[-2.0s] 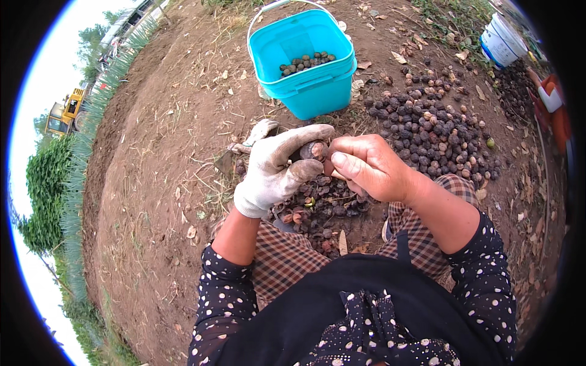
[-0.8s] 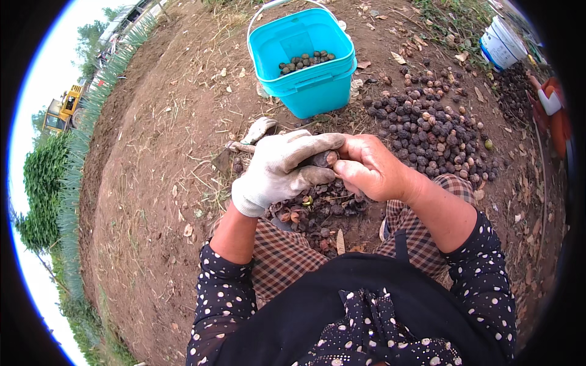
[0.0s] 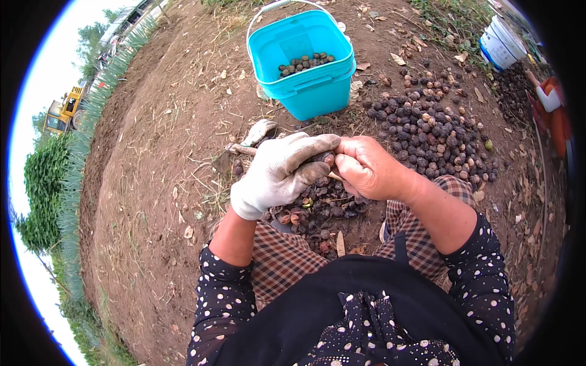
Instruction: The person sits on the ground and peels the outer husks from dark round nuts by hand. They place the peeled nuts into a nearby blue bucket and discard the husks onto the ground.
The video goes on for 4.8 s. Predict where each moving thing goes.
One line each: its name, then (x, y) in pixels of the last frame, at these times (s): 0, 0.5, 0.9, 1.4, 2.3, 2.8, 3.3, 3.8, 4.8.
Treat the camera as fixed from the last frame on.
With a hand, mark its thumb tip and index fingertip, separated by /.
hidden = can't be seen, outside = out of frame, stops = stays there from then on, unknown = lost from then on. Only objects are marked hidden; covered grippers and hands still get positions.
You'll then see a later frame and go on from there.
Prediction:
partly husked brown walnut: (325, 159) (315, 152) (325, 158) (308, 141) (322, 159) (296, 140) (312, 151) (323, 149) (327, 164)
left hand: (328, 169)/(333, 140) (319, 154)/(324, 132) (329, 168)/(335, 140) (306, 140)/(322, 123) (335, 172)/(336, 133) (283, 134)/(314, 123) (320, 151)/(322, 118) (320, 148)/(322, 141) (320, 162)/(323, 156)
right hand: (336, 160)/(323, 166) (333, 162)/(329, 172) (334, 163)/(322, 165) (335, 159)/(330, 168) (333, 164)/(339, 164) (328, 165)/(327, 167) (324, 160)/(311, 135) (327, 165)/(318, 134) (329, 176)/(321, 154)

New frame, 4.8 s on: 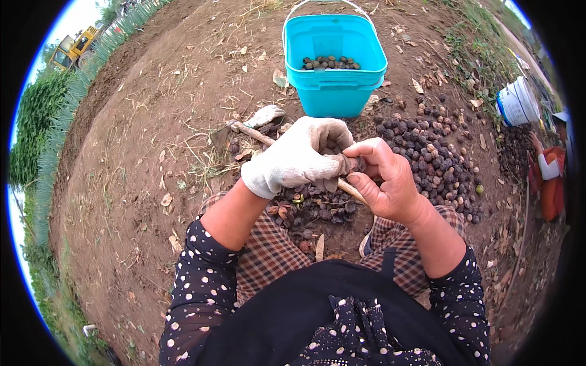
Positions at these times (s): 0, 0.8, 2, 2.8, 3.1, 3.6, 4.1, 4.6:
partly husked brown walnut: (353, 165) (355, 159) (348, 144) (350, 151) (352, 159) (347, 154) (342, 151) (345, 163)
dark-husked round walnut: hidden hidden (386, 173) (380, 185) hidden hidden hidden hidden
left hand: (348, 161)/(349, 155) (356, 154)/(358, 144) (357, 166)/(361, 128) (356, 176)/(364, 138) (354, 185)/(367, 147) (345, 170)/(364, 140) (338, 171)/(353, 139) (340, 178)/(355, 153)
right hand: (351, 176)/(350, 153) (347, 169)/(352, 137) (379, 133)/(368, 150) (364, 162)/(356, 170) (361, 171)/(344, 167) (358, 159)/(357, 166) (355, 162)/(358, 161) (355, 173)/(364, 176)

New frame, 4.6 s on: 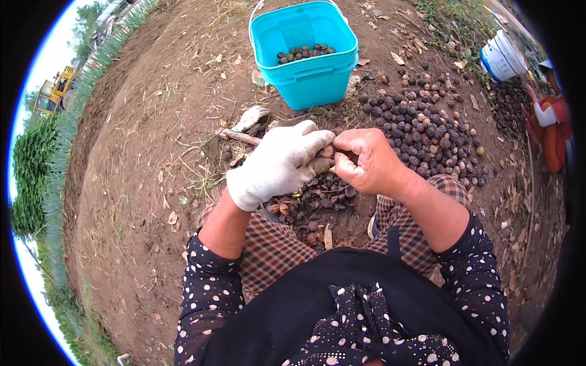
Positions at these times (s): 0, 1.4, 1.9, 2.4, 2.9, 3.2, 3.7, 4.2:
partly husked brown walnut: (326, 151) (327, 140) (328, 138) (326, 129) (330, 144) (327, 132) (329, 141) (329, 146)
left hand: (324, 166)/(333, 139) (333, 155)/(342, 125) (335, 156)/(339, 123) (333, 140)/(332, 114) (339, 158)/(341, 128) (331, 148)/(335, 115) (343, 162)/(335, 125) (332, 162)/(339, 132)
right hand: (338, 159)/(348, 160) (336, 149)/(325, 141) (341, 147)/(328, 141) (345, 133)/(341, 142) (341, 143)/(338, 145) (336, 140)/(338, 136) (348, 141)/(343, 143) (343, 150)/(338, 153)

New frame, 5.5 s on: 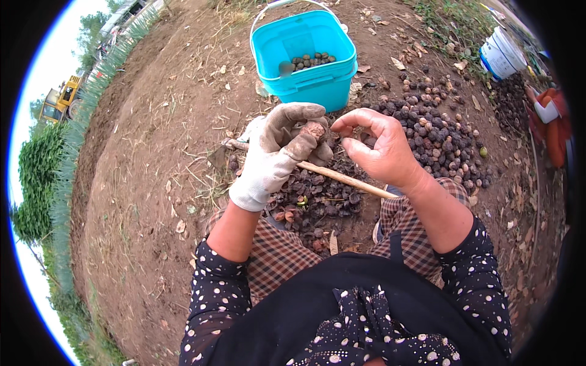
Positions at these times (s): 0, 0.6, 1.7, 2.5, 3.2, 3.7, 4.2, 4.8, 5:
dark-husked round walnut: hidden hidden (352, 133) (331, 142) (321, 141) (324, 138) (330, 146) (334, 141) (329, 135)
left hand: (317, 130)/(319, 114) (293, 118)/(315, 104) (355, 145)/(359, 114) (339, 163)/(341, 119) (328, 163)/(326, 122) (328, 161)/(333, 122) (337, 169)/(337, 127) (343, 165)/(338, 123) (340, 158)/(332, 116)
right hand: (346, 137)/(338, 129) (344, 143)/(337, 138) (363, 102)/(345, 103) (339, 145)/(338, 160) (339, 159)/(335, 168) (339, 142)/(339, 150) (342, 157)/(323, 159) (343, 151)/(330, 154) (346, 144)/(342, 156)

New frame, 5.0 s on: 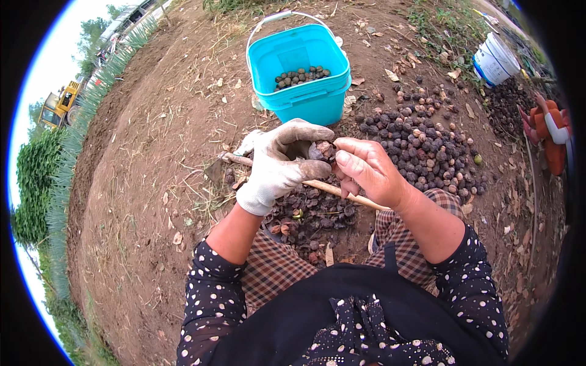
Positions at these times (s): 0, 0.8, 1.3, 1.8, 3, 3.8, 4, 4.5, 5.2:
dark-husked round walnut: (322, 152) (325, 146) (326, 159) (327, 162) (320, 139) (325, 146) (324, 151) (317, 147) (325, 160)
left hand: (333, 174)/(325, 133) (328, 161)/(327, 129) (332, 185)/(335, 147) (333, 184)/(335, 146) (311, 135)/(322, 124) (320, 144)/(324, 130) (325, 154)/(329, 139) (318, 154)/(315, 122) (325, 171)/(332, 146)
right hand: (339, 161)/(334, 171) (338, 150)/(333, 155) (338, 163)/(326, 164) (342, 168)/(320, 162) (343, 146)/(340, 155) (340, 142)/(337, 150) (337, 154)/(333, 154) (336, 156)/(333, 149) (335, 163)/(331, 162)

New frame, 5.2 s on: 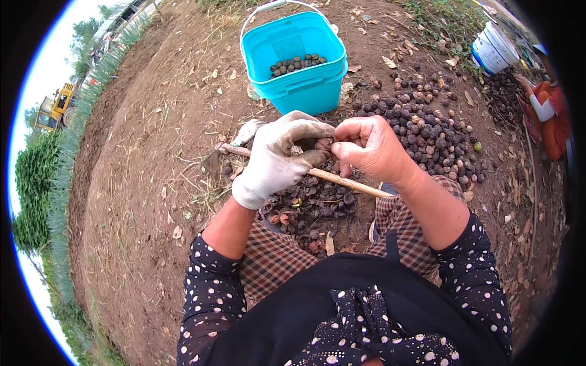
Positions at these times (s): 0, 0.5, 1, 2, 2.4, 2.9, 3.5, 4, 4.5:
dark-husked round walnut: (323, 145) (313, 132) (318, 140) (289, 118) (298, 119) (342, 140) hidden hidden hidden
left hand: (323, 157)/(330, 132) (313, 134)/(317, 116) (321, 145)/(325, 120) (253, 94)/(292, 94) (276, 98)/(312, 98) (204, 93)/(228, 86) (193, 102)/(213, 91) (209, 112)/(227, 97) (237, 108)/(252, 100)
right hand: (333, 149)/(329, 148) (343, 141)/(333, 138) (338, 141)/(337, 140) (355, 121)/(346, 114) (351, 109)/(323, 120) (345, 121)/(327, 131) (286, 229)/(277, 214) (449, 143)/(445, 143) (413, 181)/(419, 172)

